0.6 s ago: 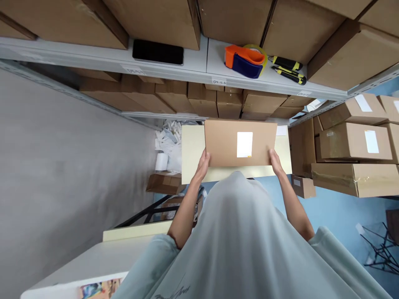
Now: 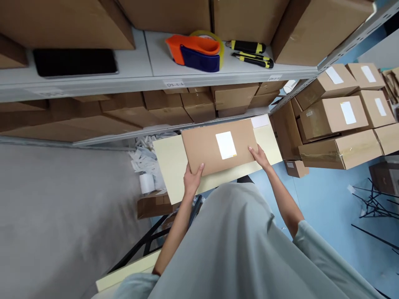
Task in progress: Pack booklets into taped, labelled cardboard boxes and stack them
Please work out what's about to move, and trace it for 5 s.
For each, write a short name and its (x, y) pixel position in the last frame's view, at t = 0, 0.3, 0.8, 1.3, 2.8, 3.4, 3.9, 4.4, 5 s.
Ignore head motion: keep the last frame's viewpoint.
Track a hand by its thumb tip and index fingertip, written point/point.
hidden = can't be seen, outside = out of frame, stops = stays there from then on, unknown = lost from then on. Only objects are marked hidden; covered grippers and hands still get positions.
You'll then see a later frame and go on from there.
white shipping label: (260, 121) (260, 121) (260, 121) (256, 121) (252, 122) (251, 123) (264, 126) (259, 153) (222, 153)
left hand: (203, 163)/(194, 159) (201, 161)/(189, 159) (265, 125)/(256, 120) unknown
right hand: (250, 147)/(250, 142) (257, 143)/(251, 141) (264, 122)/(265, 121) (263, 122)/(263, 120) (256, 125)/(249, 120) (254, 126)/(248, 120) (254, 125)/(252, 120) (266, 154)/(266, 157) (222, 174)/(229, 174)

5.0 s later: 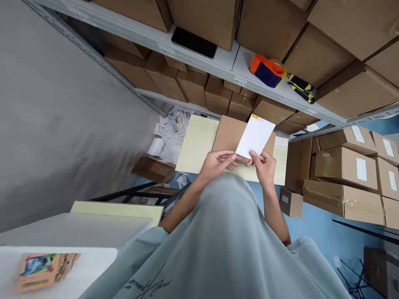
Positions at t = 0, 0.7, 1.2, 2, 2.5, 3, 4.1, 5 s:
white shipping label: (255, 138) (217, 144) (206, 152) (239, 152) (235, 140) (233, 136) (276, 146) (250, 147)
left hand: (239, 156)/(239, 156) (214, 161)/(214, 161) (209, 165)/(211, 167) (140, 111)/(138, 112) (188, 119)/(183, 116) (229, 136)/(228, 140) (246, 152)/(245, 150) (242, 147)/(242, 150)
right hand: (251, 150)/(250, 158) (217, 158)/(220, 163) (211, 162)/(213, 165) (244, 155)/(246, 159) (242, 149)/(242, 154) (235, 158)/(234, 156) (271, 157)/(268, 158) (257, 148)/(257, 152)

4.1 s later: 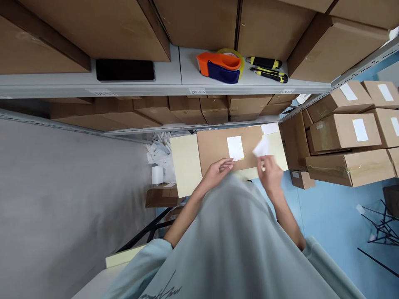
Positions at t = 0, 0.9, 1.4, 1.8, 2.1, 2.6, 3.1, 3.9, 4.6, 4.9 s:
white shipping label: (262, 147) (238, 153) (236, 148) (235, 147) (234, 146) (235, 147) (236, 148) stops
left hand: (233, 166)/(233, 161) (230, 157)/(230, 160) (227, 153)/(229, 155) (227, 151)/(229, 154) (228, 150)/(229, 153) (228, 150)/(229, 155) (233, 150)/(233, 140) (236, 158)/(234, 141) (233, 147)/(235, 140) (236, 159)/(234, 141)
right hand: (260, 161)/(258, 162) (246, 152)/(247, 156) (243, 147)/(242, 150) (242, 146)/(241, 150) (241, 145)/(241, 148) (242, 146)/(241, 149) (237, 151)/(237, 140) (237, 154)/(237, 141) (235, 144)/(233, 136) (237, 153)/(237, 140)

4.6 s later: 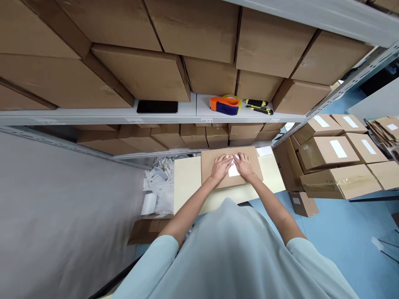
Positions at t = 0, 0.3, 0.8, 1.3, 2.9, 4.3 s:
taped cardboard box: (231, 168) (231, 168) (231, 168) (231, 170) (230, 174) (308, 248)
left hand: (233, 164)/(235, 159) (236, 175)/(234, 160) (211, 182)/(202, 171) (199, 186)/(199, 178) (204, 174)/(200, 170) (304, 234)/(293, 221)
right hand: (235, 162)/(233, 156) (237, 170)/(236, 159) (263, 180)/(270, 172) (260, 181)/(259, 174) (255, 171)/(260, 165) (344, 282)/(340, 275)

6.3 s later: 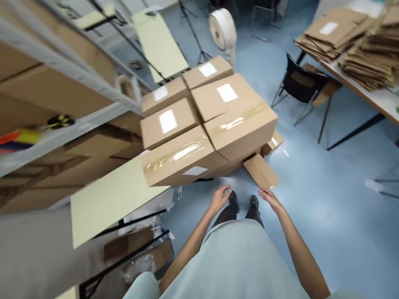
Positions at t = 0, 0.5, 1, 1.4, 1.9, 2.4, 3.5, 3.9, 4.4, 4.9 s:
left hand: (230, 191)/(232, 187) (149, 243)/(156, 238) outside outside outside outside outside outside outside outside
right hand: (259, 190)/(258, 190) (178, 226)/(183, 211) outside outside outside outside outside outside outside outside

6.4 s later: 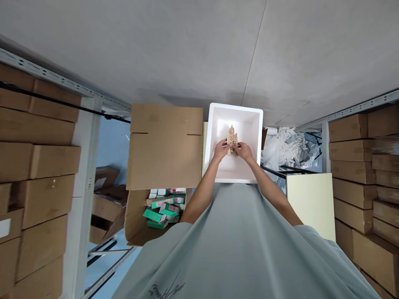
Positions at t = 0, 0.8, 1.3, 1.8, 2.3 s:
colourful orange booklet: hidden (241, 141) (242, 150) (292, 189) (359, 275)
bunch of orange booklets: (232, 141) (244, 141) (246, 144) stops
left hand: (231, 144)/(230, 139) (241, 148)/(242, 145) (235, 149)/(237, 149) (286, 189)/(286, 187) (358, 279)/(356, 268)
right hand: (234, 146)/(235, 146) (241, 150)/(250, 141) (244, 161)/(246, 153) (299, 198)/(292, 182) (365, 287)/(347, 265)

